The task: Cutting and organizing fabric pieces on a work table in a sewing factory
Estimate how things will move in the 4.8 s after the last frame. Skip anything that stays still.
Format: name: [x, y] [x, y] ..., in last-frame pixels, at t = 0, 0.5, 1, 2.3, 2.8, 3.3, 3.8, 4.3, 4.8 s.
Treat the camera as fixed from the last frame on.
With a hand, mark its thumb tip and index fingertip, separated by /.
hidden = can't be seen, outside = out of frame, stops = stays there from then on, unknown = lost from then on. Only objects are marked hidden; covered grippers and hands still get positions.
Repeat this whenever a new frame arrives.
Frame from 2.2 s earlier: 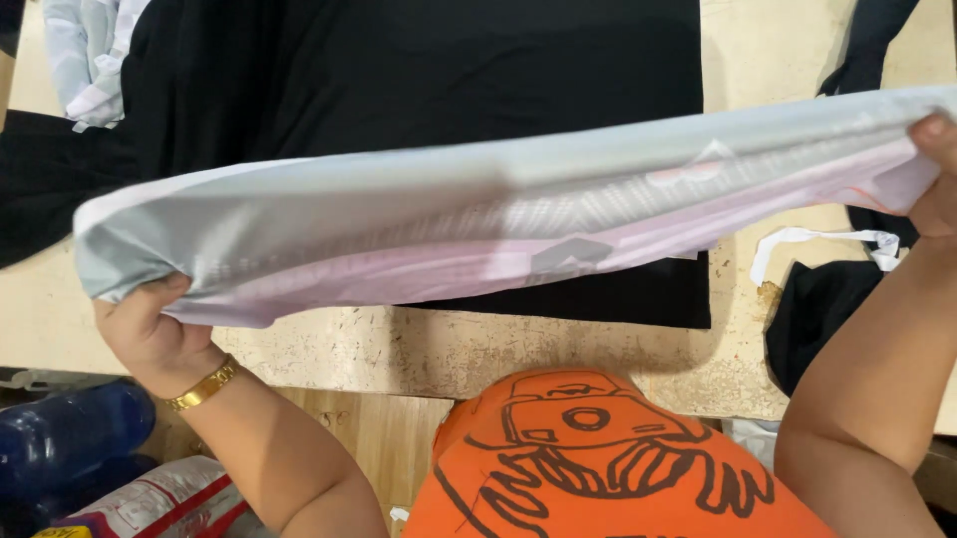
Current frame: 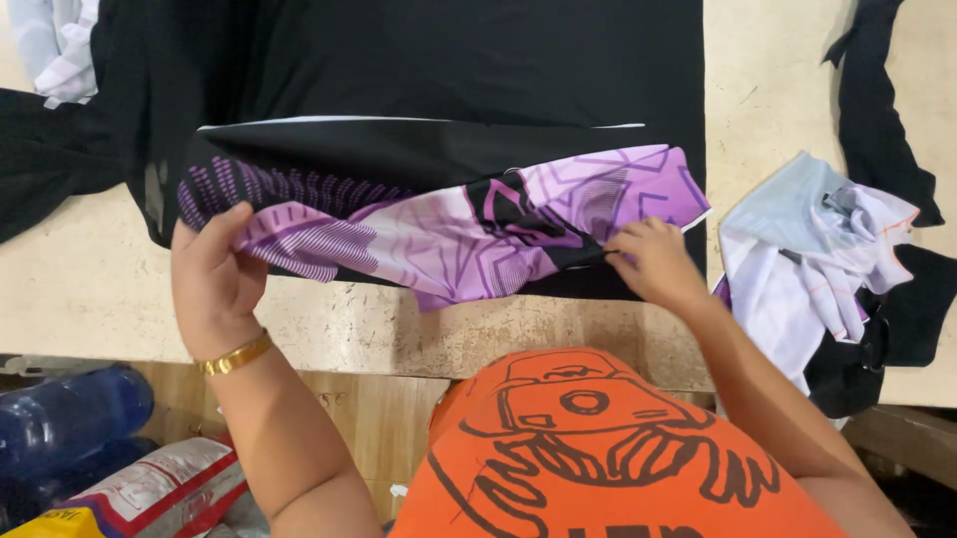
purple and black printed jersey panel with number 25: [449, 217] [477, 139] [581, 29] [515, 157] [494, 71] [633, 4] [502, 104] [494, 106] [492, 101]
left hand: [247, 209]/[227, 187] [53, 25]/[27, 24] outside [148, 84]/[160, 64] outside outside [352, 122]/[352, 130] [460, 206]/[441, 172] [355, 147]/[354, 153]
right hand: [611, 257]/[608, 249] [846, 69]/[850, 83] [673, 265]/[662, 255] outside unknown

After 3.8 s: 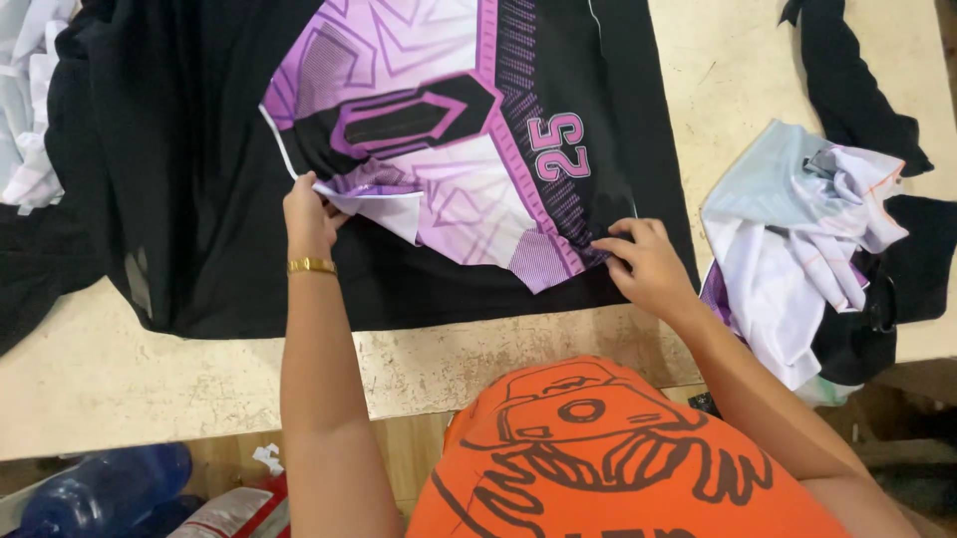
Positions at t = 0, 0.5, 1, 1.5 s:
purple and black printed jersey panel with number 25: [456, 127] [448, 132] [444, 128] [464, 110]
left hand: [314, 171]/[317, 176] [433, 236]/[408, 207] [320, 197]/[321, 201] [269, 188]/[273, 195]
right hand: [610, 259]/[598, 245] [618, 248]/[631, 241] [628, 202]/[644, 198] [703, 157]/[729, 139]

